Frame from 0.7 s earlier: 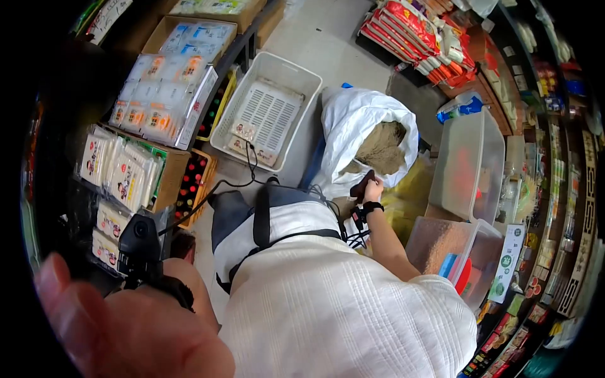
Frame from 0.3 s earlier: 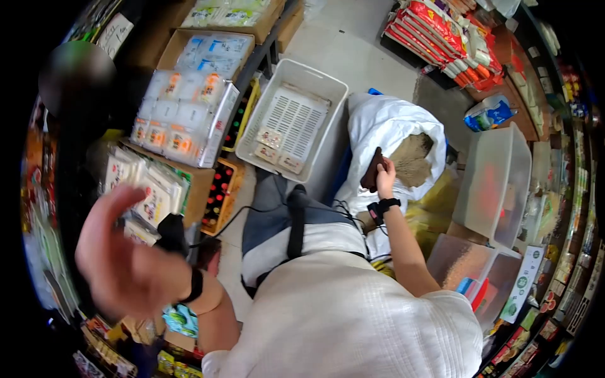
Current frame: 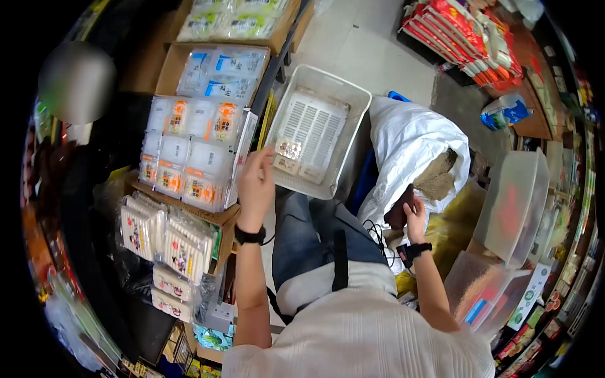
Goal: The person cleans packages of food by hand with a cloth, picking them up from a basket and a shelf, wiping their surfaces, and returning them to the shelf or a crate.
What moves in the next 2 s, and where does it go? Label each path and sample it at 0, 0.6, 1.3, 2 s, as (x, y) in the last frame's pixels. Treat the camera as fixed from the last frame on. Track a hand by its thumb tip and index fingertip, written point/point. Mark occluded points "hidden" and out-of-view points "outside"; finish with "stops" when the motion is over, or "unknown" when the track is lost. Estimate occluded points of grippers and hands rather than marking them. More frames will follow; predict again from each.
dark brown cloth: (399, 209) (339, 136) (335, 146) (339, 142)
small pale food package with red printed label: (289, 148) (289, 148) (289, 148) (306, 142)
left hand: (266, 160)/(272, 148) (293, 143)/(291, 138) (286, 143)/(288, 139) (307, 149)/(299, 141)
right hand: (405, 202)/(411, 193) (344, 134)/(346, 129) (338, 143)/(340, 140) (343, 139)/(344, 134)

